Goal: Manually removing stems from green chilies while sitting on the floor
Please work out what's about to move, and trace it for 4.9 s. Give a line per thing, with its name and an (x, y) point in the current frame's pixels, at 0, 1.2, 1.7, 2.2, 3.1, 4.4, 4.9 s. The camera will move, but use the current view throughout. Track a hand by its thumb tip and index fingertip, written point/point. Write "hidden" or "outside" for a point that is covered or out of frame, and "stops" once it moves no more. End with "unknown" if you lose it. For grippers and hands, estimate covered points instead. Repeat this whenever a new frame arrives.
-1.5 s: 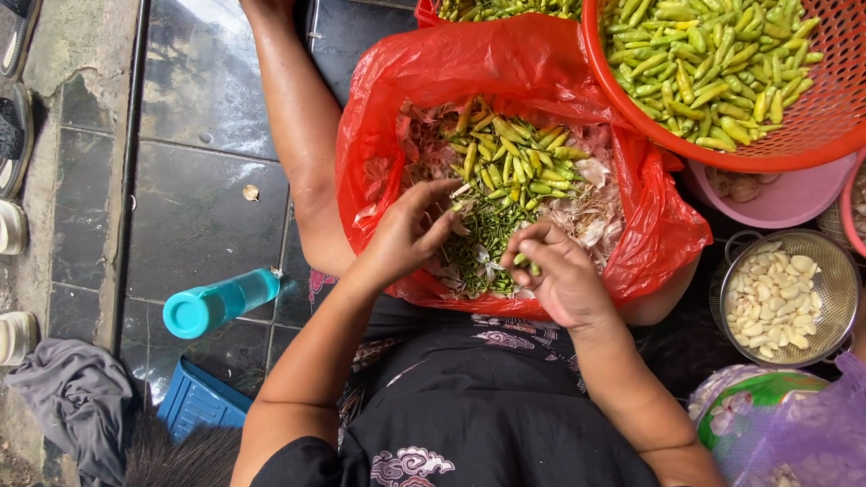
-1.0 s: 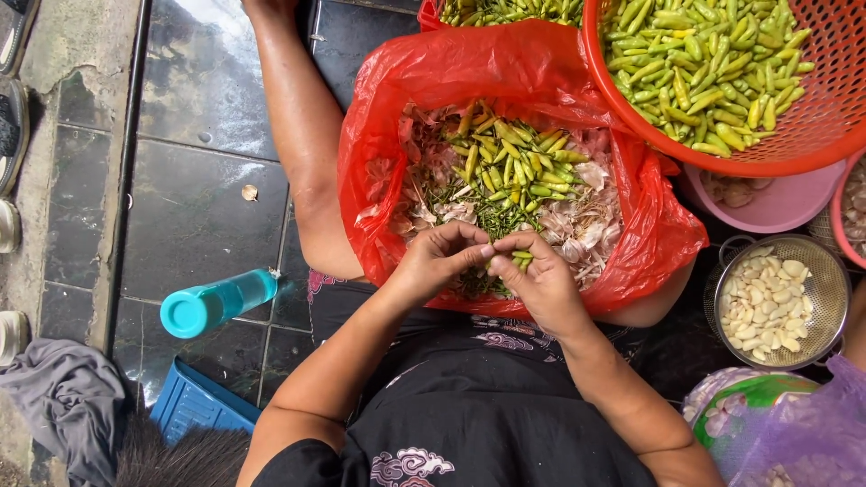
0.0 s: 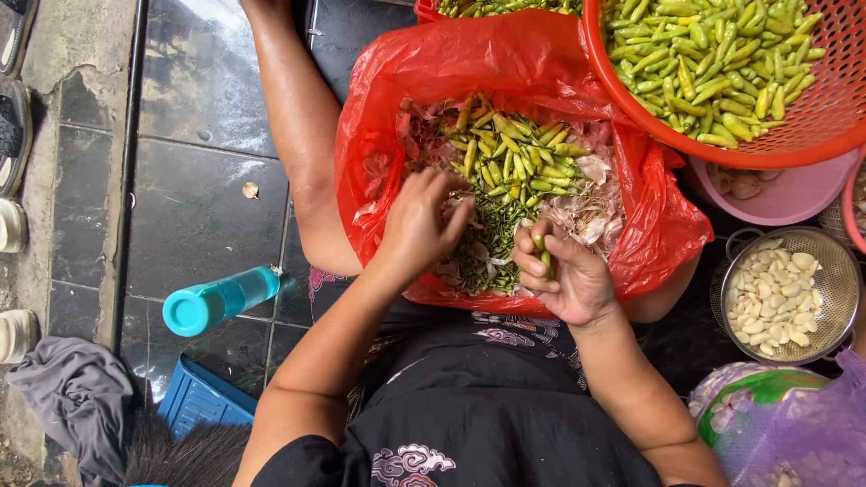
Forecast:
left hand: (469, 199)/(464, 190) (500, 244)/(495, 234) (494, 241)/(492, 241) (466, 179)/(466, 177) (497, 236)/(493, 240) (505, 225)/(504, 232) (488, 248)/(489, 261)
right hand: (549, 237)/(540, 237) (507, 250)/(507, 239) (521, 244)/(508, 234) (558, 228)/(532, 233) (515, 249)/(514, 242) (513, 246)/(516, 237) (516, 272)/(517, 266)

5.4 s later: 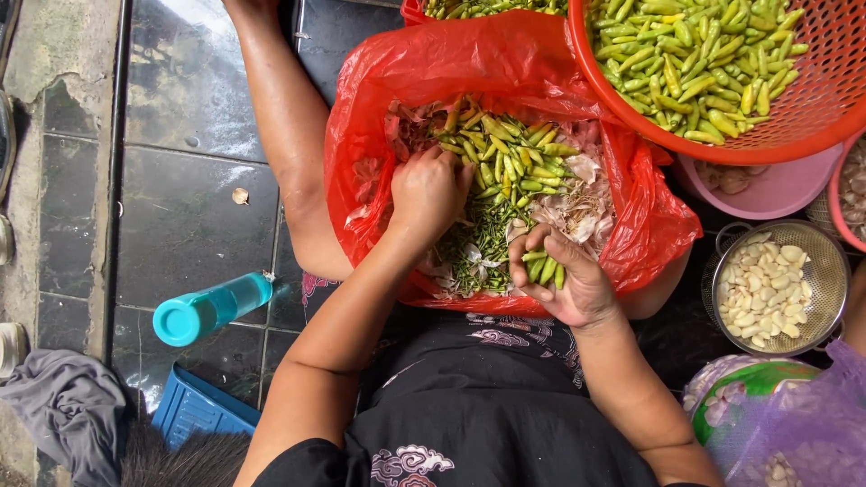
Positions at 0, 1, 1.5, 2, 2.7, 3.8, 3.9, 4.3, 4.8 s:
handful of green chilies: (544, 268) (555, 259) (543, 247) (545, 248) (562, 255) (531, 248) (534, 248) (536, 249) (551, 252)
left hand: (473, 170)/(452, 172) (481, 168)/(462, 169) (495, 221)/(488, 214) (498, 241)/(497, 244) (491, 238)/(488, 228) (504, 221)/(489, 182) (507, 228)/(492, 193) (494, 221)/(495, 233) (465, 179)/(464, 163)
right hand: (551, 239)/(534, 246) (556, 234)/(545, 234) (528, 236)/(529, 227) (522, 244)/(524, 237) (565, 228)/(559, 228) (517, 238)/(518, 227) (518, 238)/(519, 230) (515, 242)/(519, 237) (564, 225)/(548, 224)

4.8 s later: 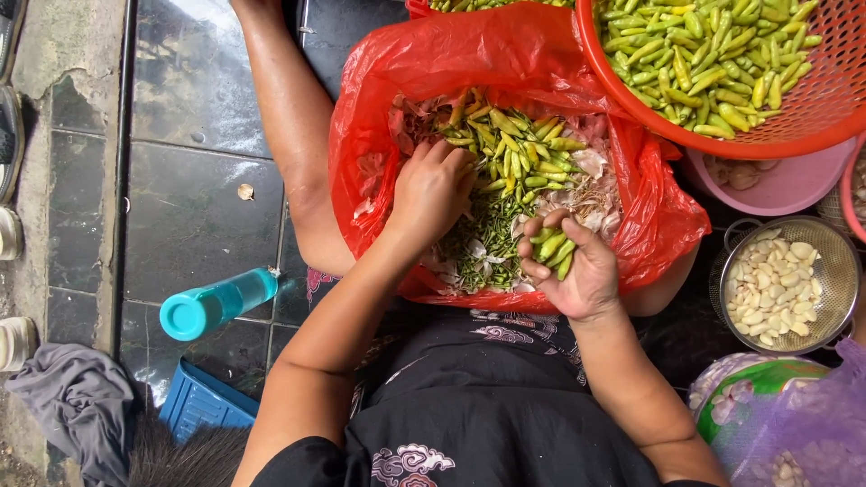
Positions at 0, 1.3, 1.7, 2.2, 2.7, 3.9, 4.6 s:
handful of green chilies: (555, 250) (542, 257) (756, 114) hidden hidden hidden hidden
left hand: (468, 176)/(467, 160) (498, 233)/(498, 242) (479, 245)/(481, 242) (474, 131)/(473, 113) (510, 87)/(516, 80) (439, 123)/(432, 123) (454, 145)/(453, 139)
right hand: (568, 223)/(552, 222) (525, 245)/(525, 240) (735, 83)/(747, 84) (676, 75)/(678, 59) (493, 162)/(506, 108) (529, 242)/(524, 219) (535, 236)/(528, 217)

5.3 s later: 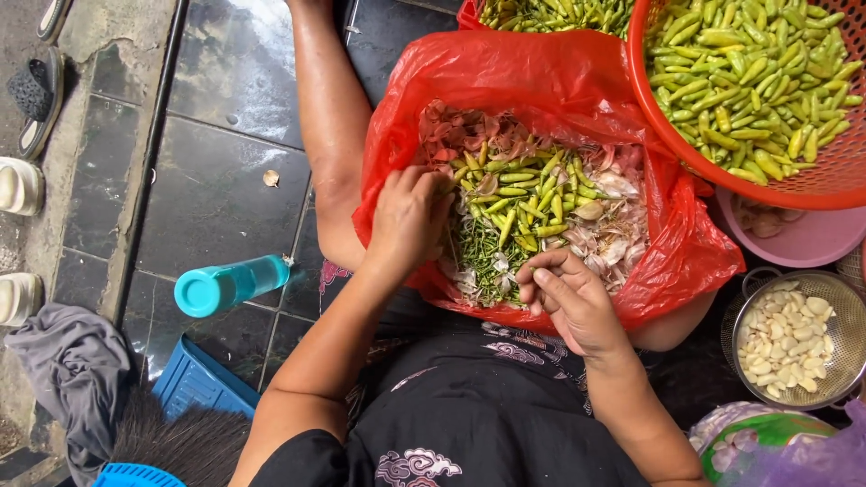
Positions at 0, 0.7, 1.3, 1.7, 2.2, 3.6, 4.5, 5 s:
small bunch of green chilies: hidden (524, 268) (527, 272) (573, 265) (570, 271) (555, 274) (575, 285) (564, 283)
left hand: (454, 199)/(445, 181) (507, 271)/(501, 264) (500, 274)/(499, 273) (511, 292)/(504, 277) (470, 219)/(483, 212) (510, 261)/(511, 265) (523, 226)/(515, 214) (518, 255)/(518, 252)
right hand: (539, 273)/(529, 261) (524, 273)/(517, 260) (532, 274)/(523, 264) (595, 247)/(571, 254) (588, 250)/(572, 256) (543, 274)/(536, 266) (565, 271)/(561, 256) (539, 275)/(543, 260)

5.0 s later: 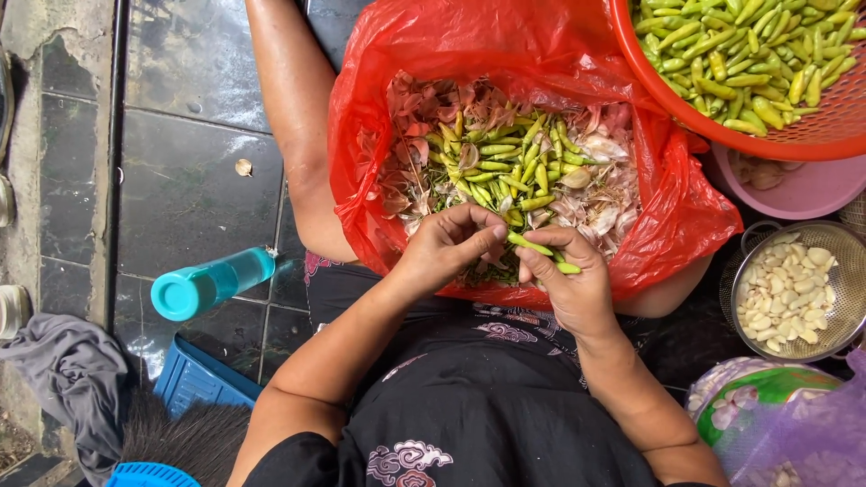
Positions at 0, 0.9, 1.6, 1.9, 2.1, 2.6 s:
small bunch of green chilies: (552, 257) (553, 249) (588, 244) (559, 252) (553, 256) (533, 259)
left hand: (501, 232)/(501, 228) (508, 236)/(510, 241) (522, 207)/(512, 201) (523, 238)/(514, 241) (516, 246)/(512, 247) (513, 252)/(510, 254)
right hand: (525, 250)/(529, 235) (544, 242)/(534, 235) (604, 219)/(591, 210) (559, 231)/(545, 224) (552, 232)/(535, 231) (548, 233)/(525, 244)

